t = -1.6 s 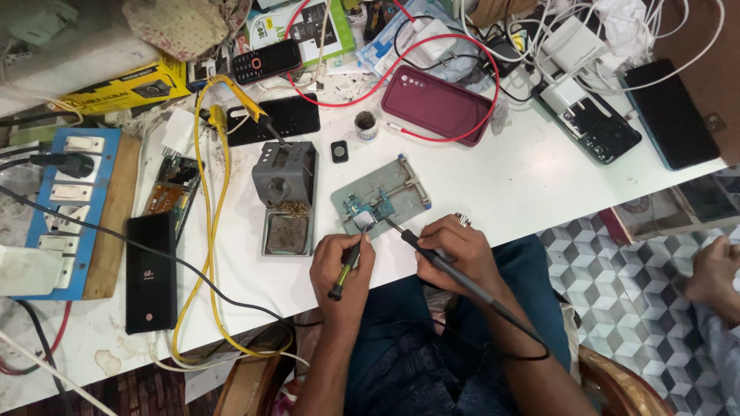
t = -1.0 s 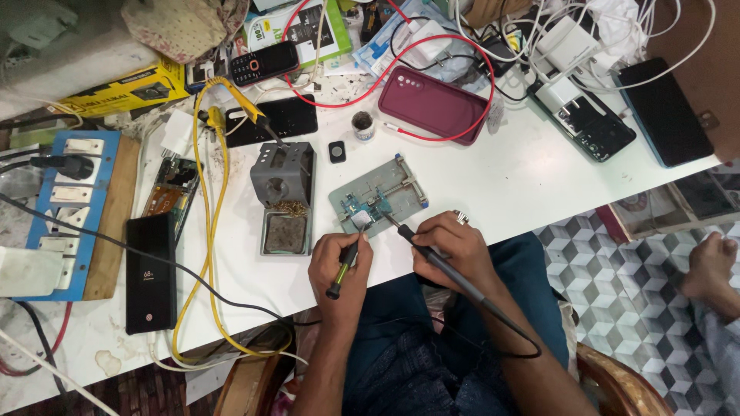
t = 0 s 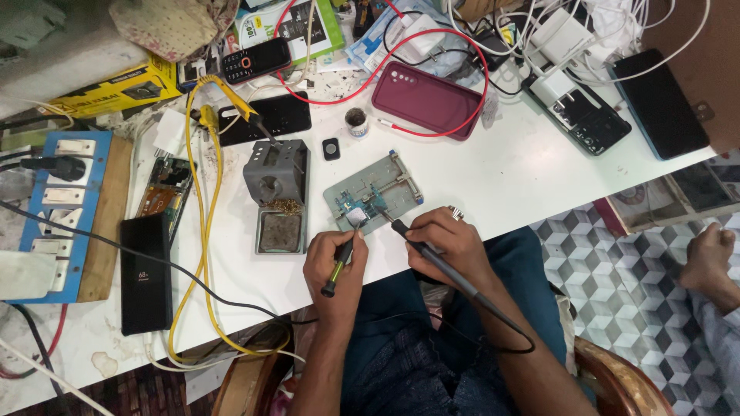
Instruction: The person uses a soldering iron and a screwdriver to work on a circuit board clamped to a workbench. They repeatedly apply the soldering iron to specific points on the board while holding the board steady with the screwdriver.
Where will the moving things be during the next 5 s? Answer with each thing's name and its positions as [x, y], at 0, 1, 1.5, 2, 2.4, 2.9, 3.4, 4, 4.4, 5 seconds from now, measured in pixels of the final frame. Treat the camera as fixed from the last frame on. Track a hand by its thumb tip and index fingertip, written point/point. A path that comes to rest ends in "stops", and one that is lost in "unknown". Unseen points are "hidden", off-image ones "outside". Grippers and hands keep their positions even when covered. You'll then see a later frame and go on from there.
grey and black soldering iron: [441, 263] [437, 263] [435, 264] [435, 267] [512, 233] [548, 236] [566, 229] [410, 267] [311, 274] [313, 255]
green and black screwdriver: [339, 266] [338, 267] [337, 267] [339, 269] [339, 257] [391, 198] [475, 179] [510, 136] stops
grey soldering iron stand with cleaning sponge: [277, 196] [277, 196] [277, 196] [277, 196] [277, 196] [277, 196] [277, 196] [277, 196] [268, 193] [263, 191]
left hand: [361, 235]/[348, 238] [360, 236]/[349, 240] [360, 236]/[349, 240] [361, 239]/[349, 241] [371, 236]/[351, 229] [418, 197]/[410, 173] [463, 192]/[473, 176] [290, 265]/[235, 247] [295, 253]/[241, 235] [289, 247]/[259, 241]
right hand: [410, 247]/[413, 236] [408, 251]/[405, 237] [408, 251]/[402, 241] [411, 254]/[404, 244] [482, 221]/[490, 206] [525, 220]/[536, 201] [566, 225]/[573, 202] [388, 268]/[379, 246] [285, 259]/[275, 230] [283, 234]/[287, 215]

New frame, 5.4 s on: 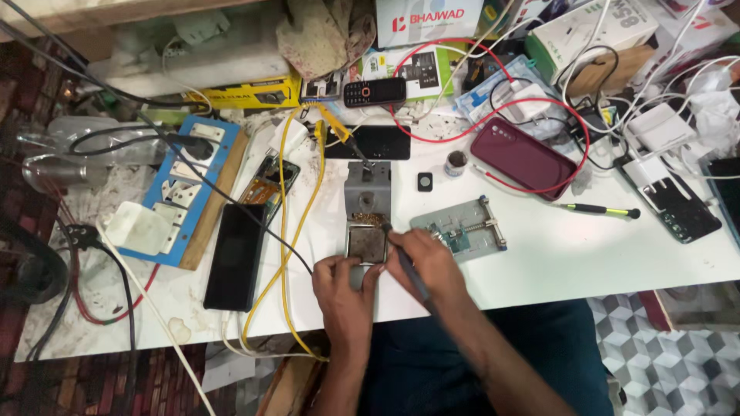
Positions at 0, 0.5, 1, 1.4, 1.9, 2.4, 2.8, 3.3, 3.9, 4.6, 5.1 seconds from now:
grey and black soldering iron: [410, 274] [404, 278] [406, 277] [405, 282] [407, 274] [422, 273] [414, 276] [434, 280] [629, 329] [590, 324] [536, 302]
left hand: [381, 267]/[358, 260] [379, 267]/[355, 260] [376, 267]/[353, 261] [374, 268]/[354, 260] [378, 265]/[355, 258] [381, 267]/[355, 261] [381, 267]/[356, 254] [383, 268]/[360, 250] [384, 272]/[358, 258] [379, 272]/[360, 258] [441, 263]/[426, 234]
right hand: [391, 255]/[393, 234] [383, 269]/[382, 241] [385, 267]/[384, 243] [384, 261]/[388, 243] [386, 257]/[386, 243] [395, 254]/[393, 241] [390, 259]/[388, 243] [403, 267]/[397, 253] [625, 337]/[621, 317] [557, 308]/[560, 294] [497, 283]/[501, 268]

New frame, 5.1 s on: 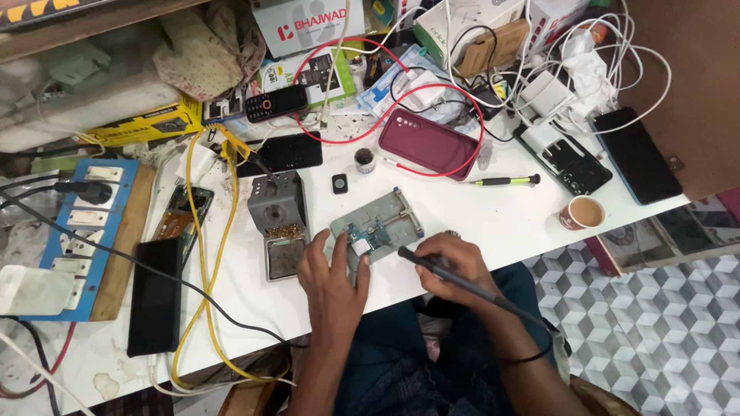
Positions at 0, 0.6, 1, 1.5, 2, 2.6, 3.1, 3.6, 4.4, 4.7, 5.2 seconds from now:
grey and black soldering iron: [454, 278] [447, 283] [446, 284] [471, 273] [494, 249] [457, 284] [453, 284] [451, 284] stops
left hand: [363, 260]/[343, 235] [363, 265]/[358, 251] [362, 266]/[358, 252] [341, 273]/[335, 264] [327, 291]/[335, 258] [307, 285]/[315, 269] [315, 282]/[325, 269] stops
right hand: [417, 268]/[419, 252] [413, 276]/[411, 261] [412, 277]/[411, 262] [438, 258]/[440, 244] [472, 231]/[468, 221] [423, 279]/[424, 264] [419, 280]/[417, 266] [418, 279]/[418, 267] stops

